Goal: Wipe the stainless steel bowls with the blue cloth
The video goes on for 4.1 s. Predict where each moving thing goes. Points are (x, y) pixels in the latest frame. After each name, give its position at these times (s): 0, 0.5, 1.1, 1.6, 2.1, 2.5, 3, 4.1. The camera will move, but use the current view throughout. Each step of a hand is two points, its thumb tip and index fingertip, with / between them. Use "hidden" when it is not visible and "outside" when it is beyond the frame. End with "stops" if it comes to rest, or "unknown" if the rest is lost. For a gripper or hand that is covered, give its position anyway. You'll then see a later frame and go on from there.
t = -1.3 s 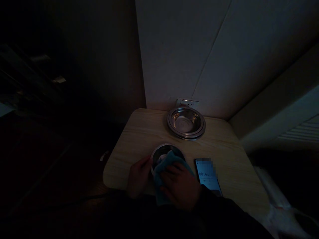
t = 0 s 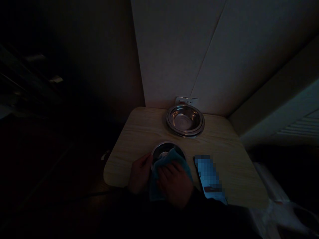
blue cloth: (169, 172) (176, 175) (166, 171) (173, 174) (169, 172) (170, 173) (175, 175) (171, 171)
right hand: (156, 179)/(157, 171) (168, 186)/(166, 178) (154, 169)/(157, 162) (160, 187)/(158, 176) (153, 184)/(154, 171) (154, 179)/(156, 172) (163, 188)/(162, 178) (156, 174)/(157, 168)

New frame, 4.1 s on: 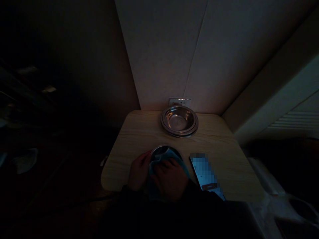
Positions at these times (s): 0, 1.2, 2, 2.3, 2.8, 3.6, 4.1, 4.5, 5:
blue cloth: (167, 172) (172, 173) (174, 173) (172, 172) (174, 173) (175, 173) (170, 171) (171, 172) (168, 169)
left hand: (152, 154)/(154, 152) (154, 153)/(156, 151) (155, 152)/(156, 151) (154, 152)/(157, 152) (154, 158)/(155, 153) (155, 155)/(156, 153) (154, 162)/(157, 158) (148, 160)/(152, 154) (146, 160)/(151, 158)
right hand: (152, 176)/(153, 170) (156, 187)/(159, 176) (161, 186)/(161, 175) (156, 181)/(155, 169) (158, 185)/(157, 171) (162, 183)/(160, 172) (153, 173)/(152, 161) (154, 176)/(152, 164) (152, 158)/(153, 160)

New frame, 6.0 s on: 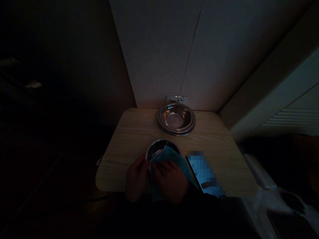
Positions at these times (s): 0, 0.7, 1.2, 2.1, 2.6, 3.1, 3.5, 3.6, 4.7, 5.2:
blue cloth: (168, 170) (173, 173) (170, 174) (169, 176) (171, 176) (166, 174) (164, 174) (166, 177) (164, 172) (165, 171)
small stainless steel bowl: (163, 158) (164, 161) (161, 164) (161, 164) (161, 166) (162, 166) (163, 166) (162, 166) (163, 163) (161, 159)
left hand: (148, 160)/(147, 154) (149, 159)/(144, 152) (147, 160)/(141, 152) (148, 166)/(147, 157) (148, 161)/(144, 154) (146, 160)/(147, 154) (147, 160)/(147, 154) (147, 160)/(147, 154) (142, 162)/(148, 155) (144, 161)/(145, 154)
right hand: (152, 175)/(150, 163) (157, 184)/(154, 173) (153, 186)/(150, 174) (150, 185)/(150, 175) (156, 191)/(154, 180) (153, 169)/(155, 163) (149, 173)/(149, 169) (153, 184)/(154, 181) (146, 168)/(148, 159) (147, 172)/(146, 161)

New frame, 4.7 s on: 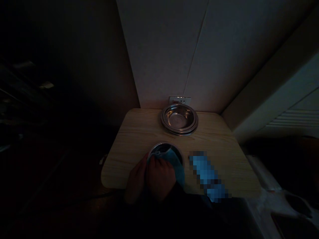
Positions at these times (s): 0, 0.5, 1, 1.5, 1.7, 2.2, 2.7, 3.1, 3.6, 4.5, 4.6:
blue cloth: (167, 171) (168, 169) (167, 168) (167, 171) (172, 174) (171, 177) (169, 177) (168, 173) (164, 174) (170, 174) (171, 173)
left hand: (146, 160)/(151, 154) (147, 159)/(148, 153) (148, 160)/(147, 152) (148, 160)/(147, 152) (151, 160)/(147, 152) (149, 157)/(145, 149) (147, 161)/(146, 154) (148, 161)/(148, 153) (148, 160)/(149, 153) (150, 157)/(150, 151) (151, 156)/(151, 151)
right hand: (149, 166)/(151, 158) (151, 170)/(149, 159) (151, 171)/(149, 161) (151, 176)/(149, 166) (155, 183)/(153, 170) (155, 187)/(154, 175) (154, 186)/(152, 174) (148, 182)/(149, 168) (149, 176)/(158, 163) (156, 189)/(154, 174) (157, 188)/(156, 175)

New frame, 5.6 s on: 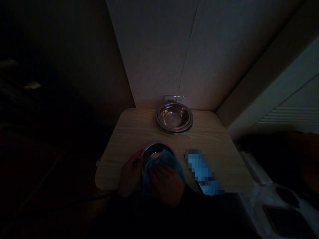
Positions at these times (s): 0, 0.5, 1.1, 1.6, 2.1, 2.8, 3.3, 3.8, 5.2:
left hand: (144, 156)/(144, 151) (142, 161)/(142, 157) (146, 157)/(148, 152) (145, 156)/(147, 151) (146, 157)/(147, 152) (143, 157)/(145, 152) stops
right hand: (147, 183)/(148, 171) (147, 178)/(148, 172) (146, 184)/(148, 169) (146, 180)/(148, 166) (146, 182)/(147, 166) (153, 187)/(152, 176) (147, 177)/(145, 165) (148, 178)/(145, 169) (148, 183)/(148, 177)

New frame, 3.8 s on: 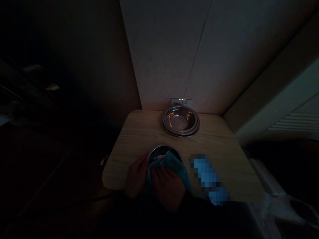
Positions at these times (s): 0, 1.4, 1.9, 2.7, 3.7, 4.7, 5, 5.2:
blue cloth: (168, 173) (170, 175) (169, 175) (175, 175) (168, 172) (167, 172) (166, 171) (166, 174)
right hand: (154, 180)/(151, 171) (153, 185)/(154, 179) (152, 181)/(154, 178) (158, 185)/(160, 181) (153, 176)/(154, 176) (149, 169)/(152, 171) (149, 164)/(153, 166) (151, 172)/(154, 170)

